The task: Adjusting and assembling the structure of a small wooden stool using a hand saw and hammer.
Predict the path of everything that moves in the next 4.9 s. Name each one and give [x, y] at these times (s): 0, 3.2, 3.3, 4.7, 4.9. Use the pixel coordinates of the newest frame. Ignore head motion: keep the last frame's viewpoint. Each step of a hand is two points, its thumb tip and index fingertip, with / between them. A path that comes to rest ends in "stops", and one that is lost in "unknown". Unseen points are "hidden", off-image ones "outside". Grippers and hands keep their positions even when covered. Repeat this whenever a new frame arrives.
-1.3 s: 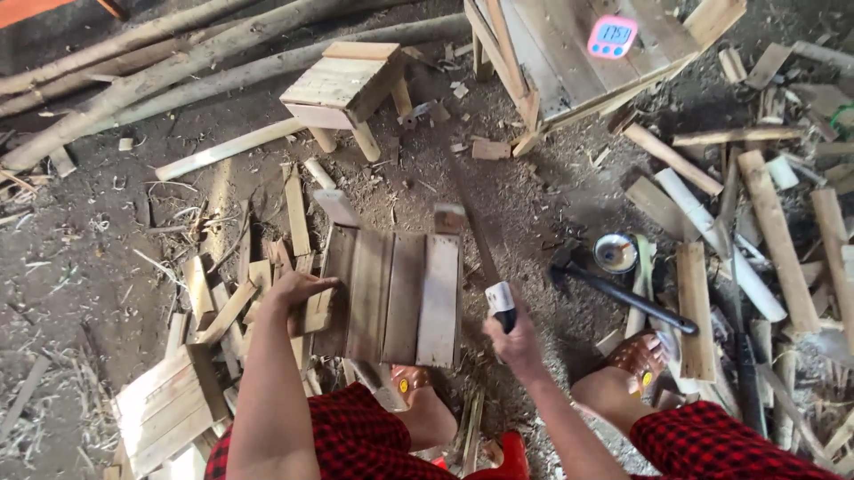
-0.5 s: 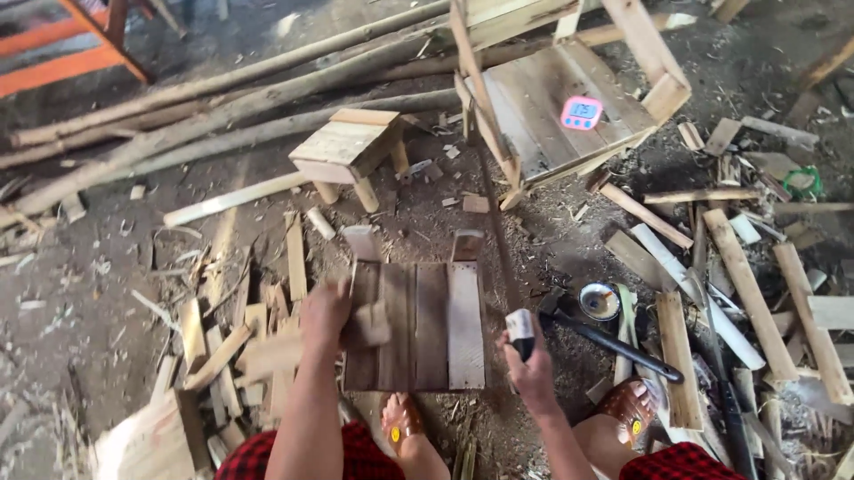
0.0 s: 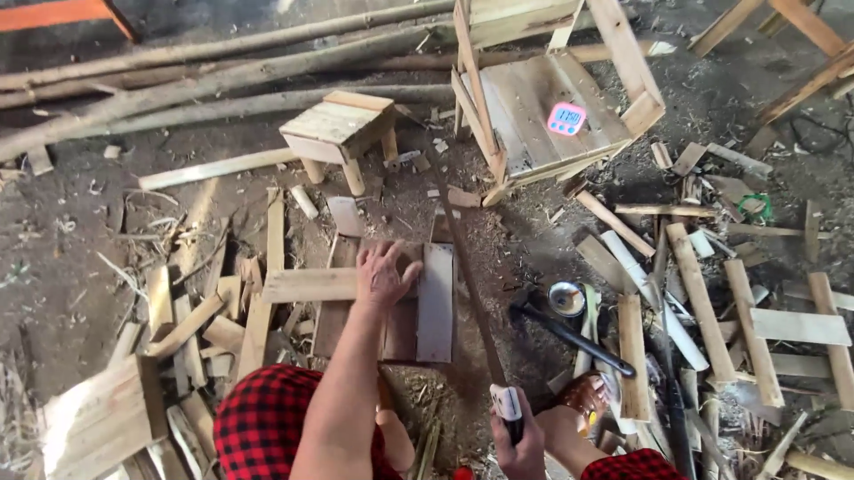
hand saw: [472, 296] [577, 342] [559, 323] [493, 319] [491, 308]
short wooden plank: [334, 284] [405, 296] [403, 294] [391, 287] [395, 284]
left hand: [417, 265]/[399, 239] [478, 282]/[463, 268] [477, 282]/[460, 269] [453, 251]/[433, 245] [451, 252]/[435, 247]
right hand: [498, 423]/[512, 387] [579, 470]/[579, 444] [579, 470]/[579, 444] [510, 388]/[517, 357] [503, 374]/[510, 349]

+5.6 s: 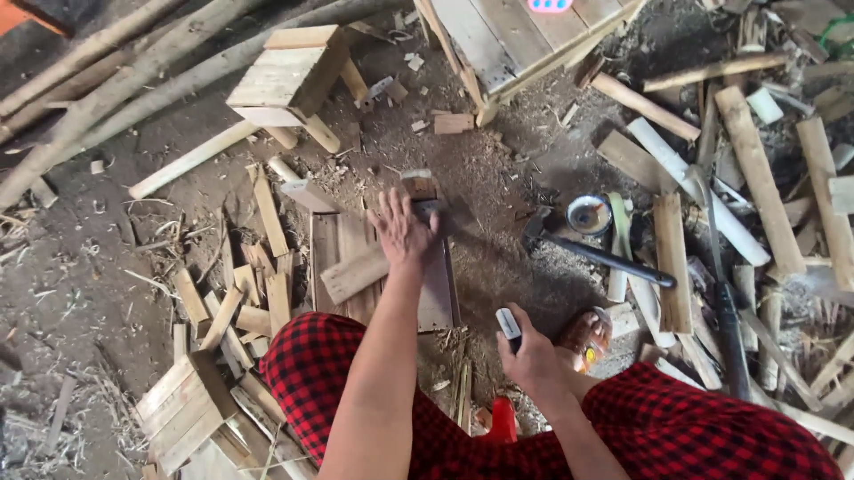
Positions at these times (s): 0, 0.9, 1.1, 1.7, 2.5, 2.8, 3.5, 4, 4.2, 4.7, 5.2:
hand saw: [478, 267] [502, 335] [470, 245] [483, 277] [489, 237] [485, 246] [498, 252] [487, 242] [505, 270] [484, 225] [488, 222]
short wooden plank: [379, 259] [372, 244] [372, 246] [373, 243] [383, 257] [388, 250] [395, 244] [393, 241] [388, 240] [388, 240] [391, 248]
left hand: [433, 212]/[401, 193] [429, 200]/[408, 199] [427, 200]/[405, 199] [432, 204]/[398, 198] [465, 229]/[424, 200] [464, 226]/[432, 200] [456, 200]/[423, 202] [450, 193]/[423, 200] [450, 195]/[422, 197] stops
right hand: [501, 340]/[509, 306] [539, 430]/[551, 396] [498, 329]/[507, 293] [509, 359]/[520, 321] [520, 352]/[530, 322] [523, 360]/[535, 330] [526, 379]/[536, 345] [512, 352]/[524, 318] [534, 382]/[538, 354] [515, 325]/[524, 296] [520, 330]/[529, 304]

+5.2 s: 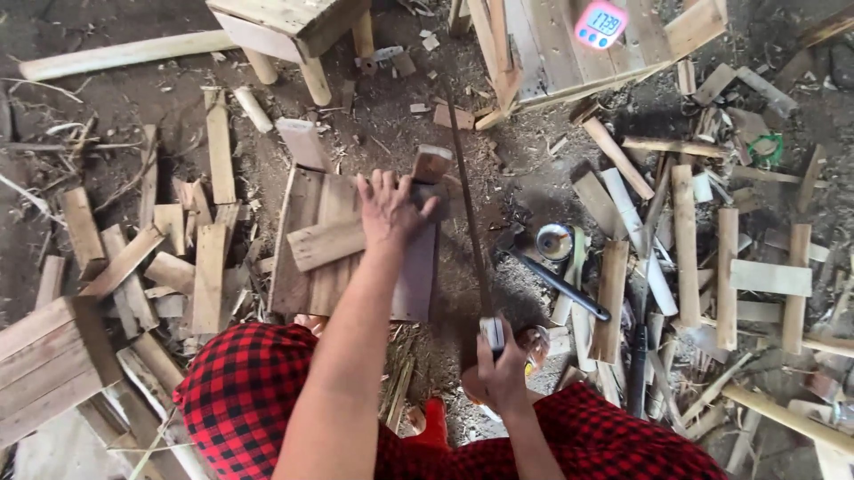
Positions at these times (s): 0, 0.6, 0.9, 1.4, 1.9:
hand saw: [472, 229] [474, 263] [471, 257] [470, 262] [467, 264]
right hand: [482, 341]/[492, 317] [491, 376]/[502, 349] [492, 379]/[503, 351] [490, 384]/[498, 356] [481, 365]/[490, 338]

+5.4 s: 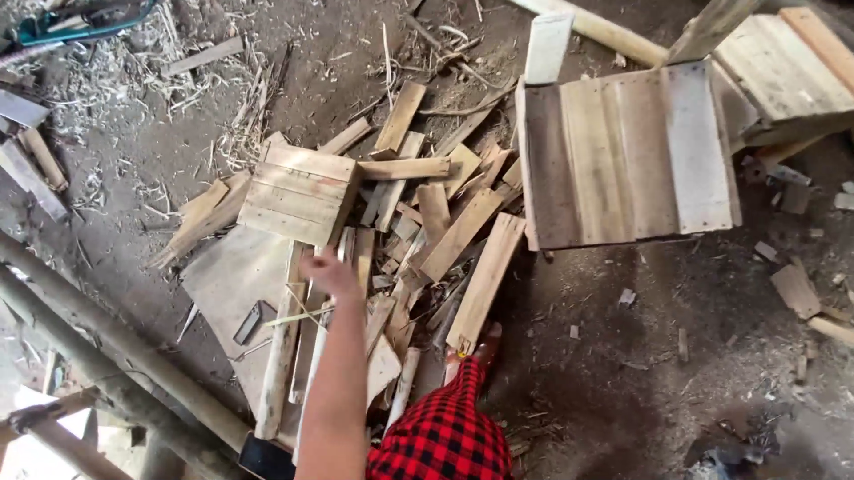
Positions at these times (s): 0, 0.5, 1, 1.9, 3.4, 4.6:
hand saw: hidden hidden hidden hidden [667, 440] outside
short wooden plank: [486, 283] [486, 283] [486, 283] [651, 408] [678, 366] [677, 367]
small low wooden stool: [299, 195] [296, 186] [658, 386] [648, 392] stops
left hand: [324, 251]/[316, 253] [292, 220]/[288, 222] [562, 364]/[571, 341] [629, 411]/[662, 372] [717, 373]/[692, 364] [719, 368]/[694, 359]

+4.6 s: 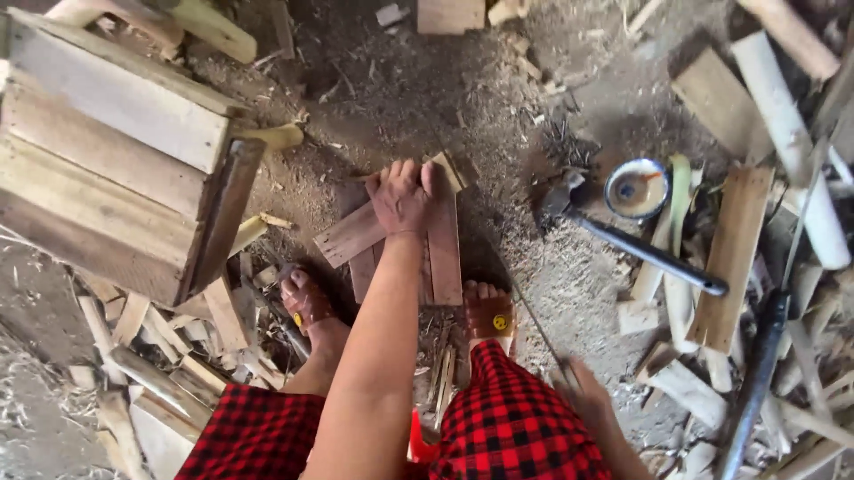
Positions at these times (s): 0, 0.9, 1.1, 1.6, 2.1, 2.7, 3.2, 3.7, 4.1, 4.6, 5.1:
hand saw: [518, 293] [517, 283] [440, 162] [437, 164] [444, 174] [519, 294] [520, 257] [510, 247] [507, 251] [497, 218] [488, 261]
short wooden plank: [388, 212] [389, 216] [395, 217] [394, 218] [395, 223] [394, 219] [398, 222] [397, 241] [393, 237] [376, 229] [385, 233]
left hand: [427, 162]/[416, 172] [425, 166]/[419, 178] [421, 164]/[417, 177] [423, 165]/[419, 178] [419, 171]/[414, 179] [425, 170]/[420, 177] [437, 181]/[434, 188] [471, 254]/[439, 195] [466, 255]/[441, 201] [434, 215]/[409, 192] [429, 196]/[421, 188]
right hand: [547, 374]/[556, 348] [558, 378]/[561, 363] [484, 260]/[499, 239] [481, 261]/[498, 240] [494, 266]/[501, 249] [570, 406]/[579, 375] [555, 354]/[560, 329] [545, 341]/[554, 315] [546, 348]/[552, 323] [548, 346]/[552, 318] [533, 347]/[534, 329]

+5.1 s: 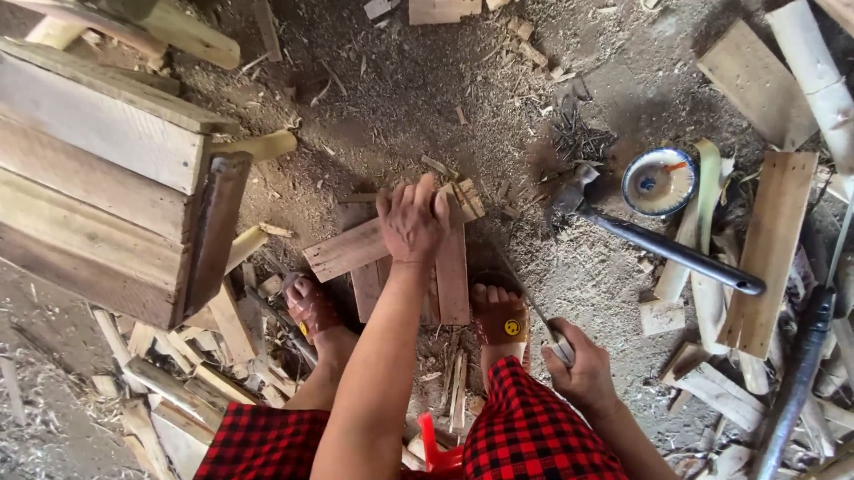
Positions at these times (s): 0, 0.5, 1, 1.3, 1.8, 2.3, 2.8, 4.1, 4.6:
hand saw: [502, 256] [512, 272] [510, 283] [472, 223] [502, 259] [512, 262] [502, 241] [507, 265] [505, 271]
left hand: [439, 190]/[431, 181] [431, 184]/[426, 191] [426, 185]/[432, 199] [428, 181]/[428, 193] [427, 175]/[430, 182] [443, 193]/[428, 199] [444, 194]/[429, 198] [442, 187]/[422, 194] [436, 183]/[421, 196]
right hand: [548, 346]/[549, 326] [553, 360]/[555, 339] [548, 367]/[556, 348] [510, 335]/[524, 309] [545, 356]/[545, 340] [553, 354]/[558, 325] [556, 353]/[567, 327] [559, 383]/[568, 352] [567, 383]/[575, 363]

